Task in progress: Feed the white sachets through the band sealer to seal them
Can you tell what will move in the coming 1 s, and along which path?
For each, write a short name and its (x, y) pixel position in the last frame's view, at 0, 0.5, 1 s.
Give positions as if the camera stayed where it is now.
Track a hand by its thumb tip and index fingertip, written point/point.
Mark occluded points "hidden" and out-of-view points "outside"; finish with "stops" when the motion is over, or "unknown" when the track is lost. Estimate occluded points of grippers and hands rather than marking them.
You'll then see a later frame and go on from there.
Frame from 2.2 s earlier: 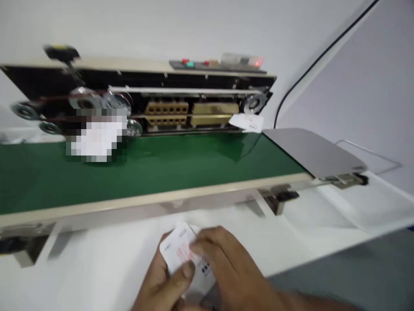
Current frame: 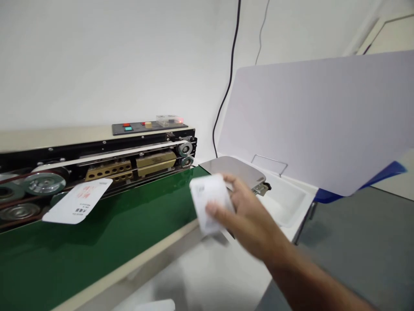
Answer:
white sachet: (212, 204) (200, 160) (172, 186)
right hand: (204, 207)/(207, 185) (197, 158)/(203, 151) (161, 285)/(166, 245)

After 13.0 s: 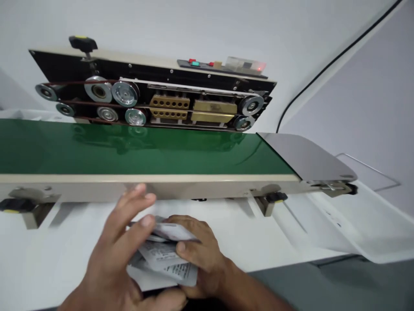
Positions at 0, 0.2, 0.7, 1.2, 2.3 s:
stack of white sachets: (164, 254) (163, 241) (166, 236) (169, 238) (183, 249)
left hand: (170, 265)/(148, 218) (172, 258)/(159, 211) (179, 274)/(146, 218) (180, 269)/(157, 210) (184, 244)/(163, 219)
right hand: (173, 267)/(170, 253) (171, 265)/(182, 231) (171, 261)/(193, 219) (172, 263)/(176, 218) (205, 225)/(210, 220)

